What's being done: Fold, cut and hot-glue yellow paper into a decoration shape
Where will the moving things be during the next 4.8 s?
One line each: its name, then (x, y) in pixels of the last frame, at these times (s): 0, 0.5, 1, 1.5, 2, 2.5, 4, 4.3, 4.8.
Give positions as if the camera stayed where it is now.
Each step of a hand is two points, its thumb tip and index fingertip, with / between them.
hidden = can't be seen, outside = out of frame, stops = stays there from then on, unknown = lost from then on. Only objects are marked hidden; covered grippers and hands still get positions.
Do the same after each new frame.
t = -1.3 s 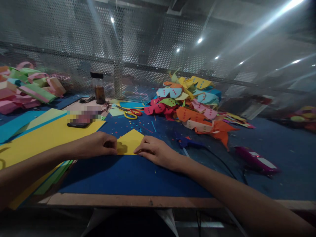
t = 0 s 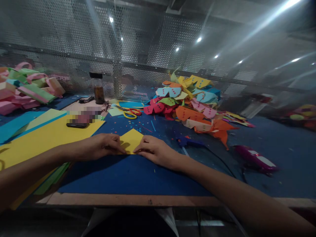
left hand: (119, 151)/(126, 156) (119, 150)/(127, 157) (118, 151)/(129, 158) (117, 152)/(132, 157) (117, 150)/(132, 157) (118, 150)/(133, 156) stops
right hand: (138, 153)/(134, 154) (139, 153)/(134, 155) (138, 153)/(135, 155) (139, 152)/(136, 154) (140, 152)/(137, 154) (141, 153)/(140, 153) (150, 154)/(147, 154) (151, 155)/(148, 154) (153, 155)/(150, 154)

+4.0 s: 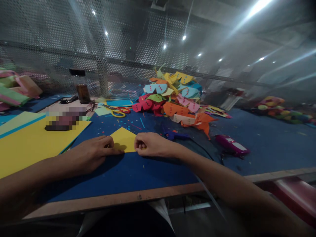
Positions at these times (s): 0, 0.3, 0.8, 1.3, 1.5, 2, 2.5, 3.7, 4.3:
right hand: (140, 151)/(137, 150) (141, 151)/(138, 150) (143, 151)/(140, 150) (145, 151)/(142, 150) (145, 151)/(142, 150) (145, 151)/(143, 150) (145, 149)/(145, 150) (149, 148)/(149, 150) (152, 148)/(153, 149)

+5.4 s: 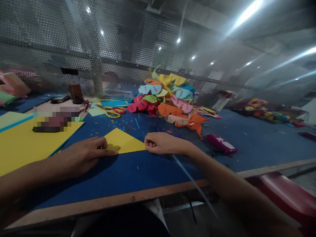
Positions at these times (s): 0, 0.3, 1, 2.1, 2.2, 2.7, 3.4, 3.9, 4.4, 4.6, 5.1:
yellow paper triangle: (120, 142) (120, 142) (120, 143) (121, 142) (120, 143) (115, 141) stops
left hand: (100, 152)/(119, 155) (98, 152)/(118, 154) (97, 152)/(118, 154) (97, 152)/(119, 155) (97, 152)/(119, 155) (99, 152)/(112, 155) (107, 150)/(106, 154) (108, 150)/(105, 154) (107, 151)/(104, 154) (106, 151)/(101, 154) (103, 151)/(98, 154)
right hand: (150, 148)/(149, 149) (150, 148)/(149, 149) (152, 148)/(152, 148) (157, 142)/(152, 146) (155, 139)/(150, 142) (121, 150)/(120, 150) stops

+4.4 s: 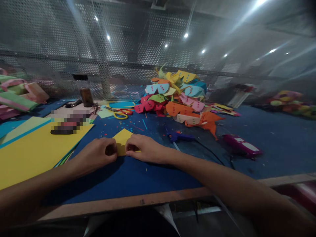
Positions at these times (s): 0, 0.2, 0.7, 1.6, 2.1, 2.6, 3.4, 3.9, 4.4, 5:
left hand: (115, 152)/(112, 155) (114, 152)/(110, 155) (112, 153)/(107, 155) (110, 152)/(103, 156) (106, 153)/(101, 157) stops

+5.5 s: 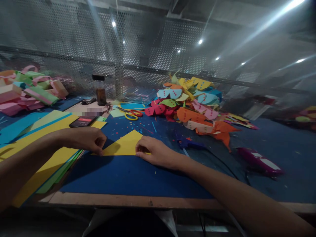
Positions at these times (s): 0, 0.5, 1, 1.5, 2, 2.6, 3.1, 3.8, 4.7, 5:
left hand: (100, 154)/(95, 152) (92, 152)/(92, 151) (120, 152)/(119, 153) (113, 152)/(115, 154) (113, 154)/(114, 156) (117, 150)/(118, 155) (120, 151)/(119, 156) (116, 153)/(117, 157) (115, 153)/(117, 157) (113, 154)/(116, 158)
right hand: (137, 154)/(137, 154) (138, 154)/(137, 154) (137, 154)/(136, 154) (137, 154)/(136, 154) (137, 155)/(137, 154) (136, 155)/(137, 153) (136, 151)/(138, 153) (136, 156)/(136, 156) (141, 156)/(140, 158) (145, 157)/(143, 158)

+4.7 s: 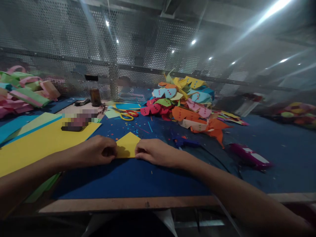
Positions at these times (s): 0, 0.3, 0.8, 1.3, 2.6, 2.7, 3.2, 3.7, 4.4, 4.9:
left hand: (111, 155)/(113, 158) (108, 156)/(112, 159) (106, 156)/(109, 159) (100, 156)/(105, 160) (101, 156)/(104, 159) stops
right hand: (137, 157)/(137, 158) (141, 157)/(140, 158) (144, 156)/(143, 157) (146, 155)/(143, 157) (150, 155)/(146, 157) (150, 155)/(147, 157) (150, 155)/(147, 157) (150, 155)/(147, 157) (149, 155)/(148, 156) (149, 156)/(150, 156)

